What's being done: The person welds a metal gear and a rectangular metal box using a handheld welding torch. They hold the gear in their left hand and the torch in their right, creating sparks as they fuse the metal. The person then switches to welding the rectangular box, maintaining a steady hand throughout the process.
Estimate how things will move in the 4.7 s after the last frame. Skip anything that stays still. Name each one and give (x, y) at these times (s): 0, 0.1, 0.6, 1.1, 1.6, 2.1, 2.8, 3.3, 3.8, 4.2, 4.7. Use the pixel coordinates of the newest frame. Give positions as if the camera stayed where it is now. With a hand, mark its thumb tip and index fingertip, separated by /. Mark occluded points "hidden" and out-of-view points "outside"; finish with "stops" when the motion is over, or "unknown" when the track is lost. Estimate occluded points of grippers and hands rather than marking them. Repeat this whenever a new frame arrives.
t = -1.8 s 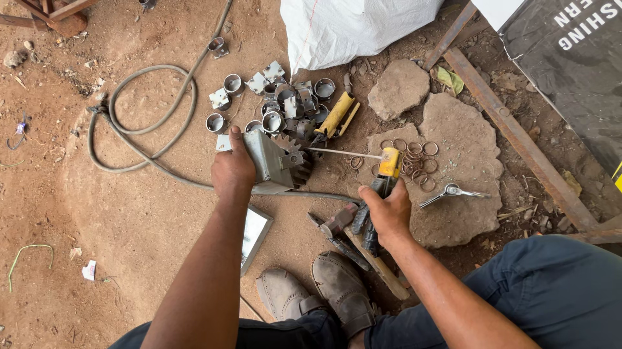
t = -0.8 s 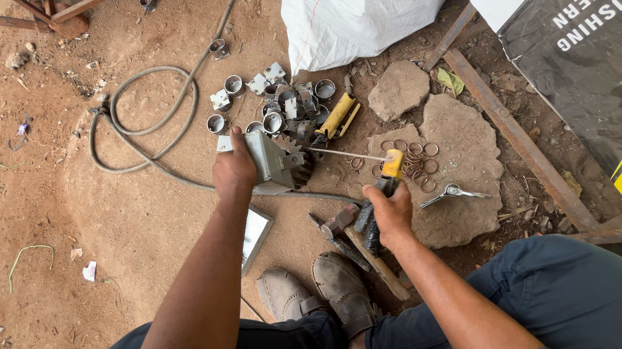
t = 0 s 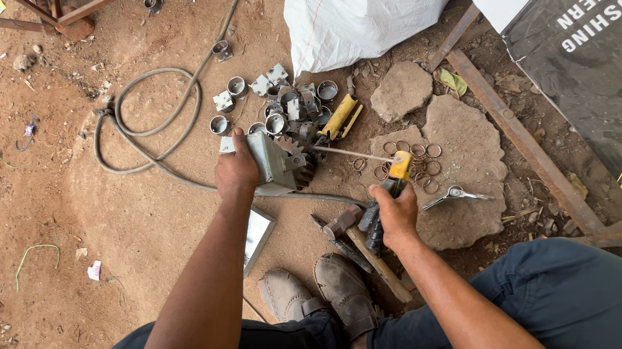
yellow and black welding electrode holder: (392, 186) (392, 184) (386, 188) (386, 192) (391, 195) (383, 190) stops
right hand: (374, 189)/(387, 188) (373, 188)/(388, 189) (367, 195)/(387, 185) (366, 201)/(387, 194) (373, 195)/(387, 198) (363, 197)/(382, 190) (358, 195)/(377, 185) stops

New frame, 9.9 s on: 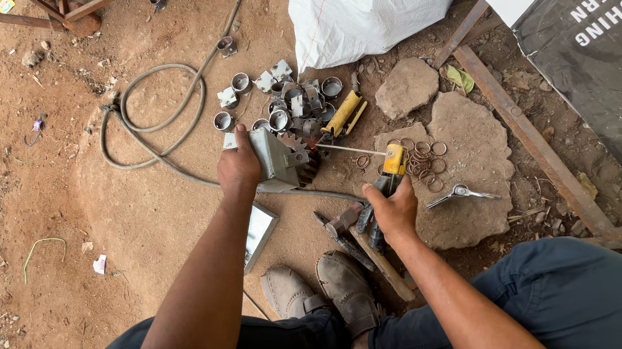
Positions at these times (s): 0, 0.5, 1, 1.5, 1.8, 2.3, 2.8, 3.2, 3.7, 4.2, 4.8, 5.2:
yellow and black welding electrode holder: (387, 181) (391, 182) (385, 184) (386, 182) (387, 182) (387, 182) (380, 180) (398, 170) (426, 179) (461, 164) (446, 154) (474, 147)
rectangular metal box with tab: (274, 159) (274, 161) (274, 160) (275, 161) (274, 160) (268, 164) (265, 174) (264, 180) (266, 178) (210, 195) (216, 229) (212, 210)
left hand: (241, 126)/(247, 162) (241, 126)/(244, 161) (240, 127)/(248, 163) (241, 125)/(246, 162) (242, 125)/(245, 161) (242, 126)/(249, 160) (241, 131)/(244, 159) (243, 131)/(246, 159) (239, 133)/(245, 150) (171, 200)/(197, 193) (178, 241)/(197, 244) (237, 128)/(234, 121)
right hand: (368, 187)/(385, 185) (370, 187)/(387, 184) (365, 190)/(382, 185) (365, 188)/(383, 183) (367, 188)/(384, 182) (367, 190)/(384, 185) (362, 185)/(381, 182) (376, 169)/(398, 158) (408, 165)/(427, 153) (442, 145)/(447, 136) (432, 130)/(435, 135) (465, 117)/(468, 117)

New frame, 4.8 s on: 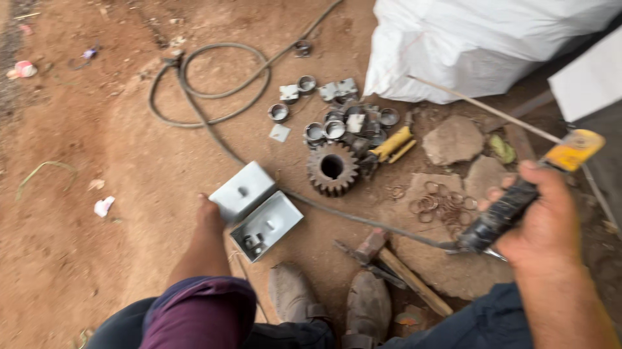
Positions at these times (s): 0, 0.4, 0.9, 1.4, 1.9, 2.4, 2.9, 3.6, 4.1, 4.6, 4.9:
yellow and black welding electrode holder: (530, 189) (554, 192) (567, 221) (548, 256) (559, 214) (572, 220) (563, 216) (558, 198) (532, 203) (461, 220) (464, 221)
rectangular metal box with tab: (242, 193) (268, 175) stops
yellow ground clamp: (391, 146) (391, 146) (419, 132) (426, 136) (425, 116) (430, 136) (417, 138) stops
thick steel gear: (332, 169) (332, 169) (332, 169) (332, 169) (332, 169) (332, 169) (348, 171) (365, 165) (365, 151) stops
left hand: (199, 191)/(211, 201) (309, 107)/(306, 101) (419, 143)/(421, 137) (418, 140)/(423, 112) (429, 127)/(420, 99) (428, 147)/(436, 117) (346, 148)/(375, 146) (384, 145)/(379, 148) (355, 159)/(379, 128) (362, 179)/(365, 124) (359, 181)/(360, 126)
right hand: (527, 165)/(522, 171) (558, 164)/(554, 166) (575, 190)/(563, 193) (576, 219)/(541, 250) (578, 178)/(545, 182) (585, 184)/(584, 191) (573, 187)/(569, 193) (556, 180)/(567, 175) (519, 191)/(534, 190) (439, 213)/(463, 214) (438, 214)/(465, 214)

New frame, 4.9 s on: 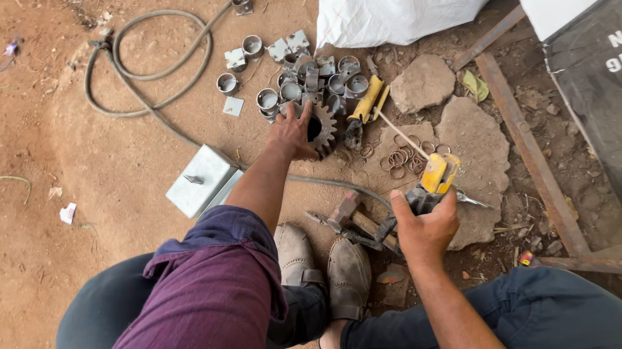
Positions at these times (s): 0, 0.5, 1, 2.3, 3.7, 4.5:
yellow and black welding electrode holder: (425, 197) (419, 197) (419, 199) (402, 201) (392, 201) (389, 202)
left hand: (316, 162)/(307, 98) (315, 163)/(312, 103) (310, 160)/(320, 101) (318, 160)/(320, 101) (293, 135)/(292, 93) (290, 142)/(294, 103)
right hand: (396, 193)/(426, 188) (389, 196)/(416, 189) (393, 195)/(419, 193) (380, 199)/(403, 193) (372, 197)/(393, 193) (370, 202)/(390, 199)

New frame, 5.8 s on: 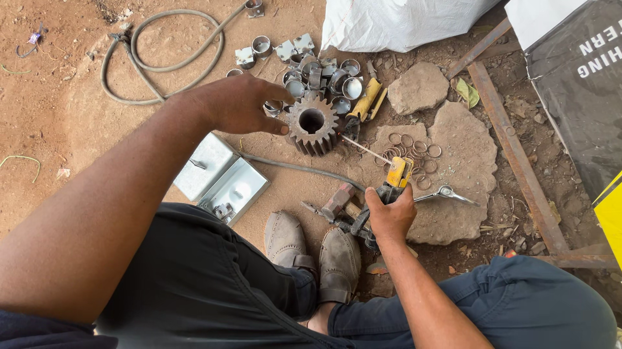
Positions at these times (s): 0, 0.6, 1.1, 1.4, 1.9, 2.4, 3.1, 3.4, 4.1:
yellow and black welding electrode holder: (389, 192) (390, 190) (389, 190) (390, 190) (396, 189) (400, 191) (400, 193) (408, 195) (404, 200)
right hand: (371, 189)/(389, 188) (371, 187)/(392, 185) (371, 188)/(390, 184) (373, 189)/(389, 188) (377, 183)/(397, 180) (383, 189)/(396, 187) (385, 188)/(397, 184) (398, 188)/(404, 191) (395, 190)/(400, 193)

